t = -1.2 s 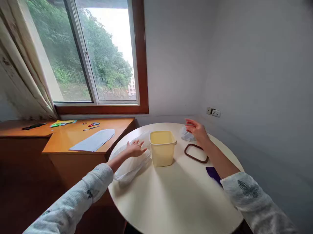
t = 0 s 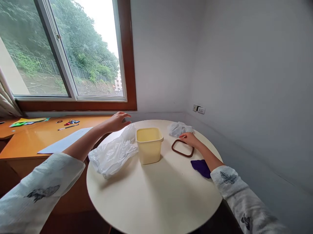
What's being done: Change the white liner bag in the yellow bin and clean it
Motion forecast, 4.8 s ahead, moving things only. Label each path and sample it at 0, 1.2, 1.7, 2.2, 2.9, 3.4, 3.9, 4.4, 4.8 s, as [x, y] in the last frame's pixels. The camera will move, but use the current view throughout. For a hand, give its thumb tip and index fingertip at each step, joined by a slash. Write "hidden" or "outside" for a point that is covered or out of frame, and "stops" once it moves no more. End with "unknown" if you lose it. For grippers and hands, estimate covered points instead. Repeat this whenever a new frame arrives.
white plastic liner bag with contents: [179, 129] [179, 129] [179, 129] [179, 129] [179, 129] [169, 127] [169, 132] [168, 127] [168, 127]
left hand: [131, 122]/[131, 118] [148, 141]/[147, 136] [147, 139]/[147, 135] [148, 144]/[136, 132] [143, 144]/[138, 133] [141, 141]/[135, 131] [140, 143]/[141, 133] [150, 152]/[155, 147] [150, 150]/[153, 141]
right hand: [180, 139]/[179, 139] [185, 154]/[185, 152] [185, 154]/[186, 152] unknown

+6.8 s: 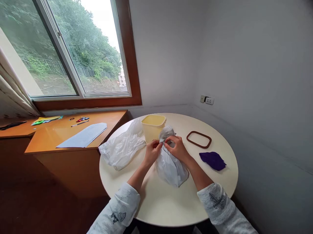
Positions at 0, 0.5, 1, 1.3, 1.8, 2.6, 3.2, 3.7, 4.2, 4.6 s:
white plastic liner bag with contents: [171, 162] [170, 165] [170, 165] [168, 164] [167, 165] stops
left hand: [163, 143]/[162, 145] [162, 146]/[162, 146] [163, 146]/[160, 146] [160, 146]/[160, 143] [159, 146]/[159, 143] [160, 147]/[161, 144] [157, 146]/[159, 145] [159, 146]/[159, 148] [161, 147]/[161, 148] [158, 145]/[159, 147]
right hand: [166, 143]/[165, 143] [163, 146]/[164, 144] [164, 147]/[164, 147] [163, 147]/[163, 147] [162, 147]/[162, 145] [164, 148]/[163, 148] [163, 148]/[161, 149] [161, 149]/[161, 148] [163, 148]/[163, 148] [163, 148]/[163, 149]

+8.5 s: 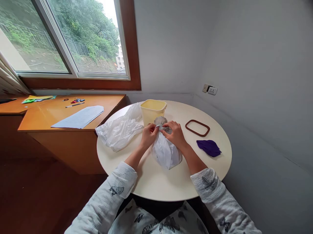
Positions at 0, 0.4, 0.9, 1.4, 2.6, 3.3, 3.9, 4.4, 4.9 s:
left hand: [158, 127]/[157, 131] [160, 129]/[159, 132] [160, 129]/[159, 132] [156, 126]/[156, 130] [157, 126]/[157, 129] [158, 126]/[157, 126] [156, 126]/[155, 127] stops
right hand: [162, 130]/[163, 128] [163, 129]/[164, 129] [163, 130]/[165, 133] [161, 129]/[163, 132] [163, 130]/[163, 130] [166, 129]/[163, 126] [168, 128]/[167, 128] [165, 130]/[163, 126] [172, 123]/[173, 122]

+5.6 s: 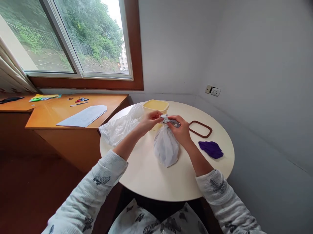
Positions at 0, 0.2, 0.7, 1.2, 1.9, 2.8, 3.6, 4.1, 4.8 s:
white plastic liner bag with contents: [166, 143] [167, 141] [172, 139] [169, 141] [169, 136] [171, 134] [163, 128] [162, 119] [157, 111]
left hand: [166, 119]/[165, 119] [166, 119]/[164, 119] [167, 117]/[164, 119] [169, 117]/[167, 118] [166, 120]/[163, 121] [169, 113]/[170, 110] [174, 86]/[175, 91] unknown
right hand: [168, 122]/[168, 119] [173, 120]/[172, 119] [180, 118]/[180, 117] [170, 123]/[170, 120] [185, 115]/[186, 116] [172, 122]/[173, 125] [169, 110]/[165, 104] [172, 123]/[168, 124] [168, 102]/[167, 105]

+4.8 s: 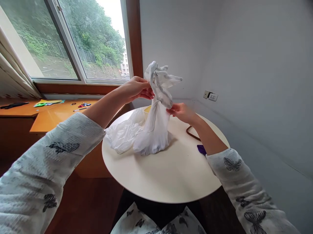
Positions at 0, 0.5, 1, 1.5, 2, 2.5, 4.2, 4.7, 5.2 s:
white plastic liner bag with contents: [156, 117] [154, 123] [158, 132] [162, 145] [160, 151] [164, 141] [159, 108] [158, 109] [160, 110]
right hand: [166, 110]/[165, 112] [164, 118]/[168, 120] [175, 115]/[175, 116] [169, 136]/[160, 119] [168, 137]/[168, 140] [169, 122]/[169, 124] unknown

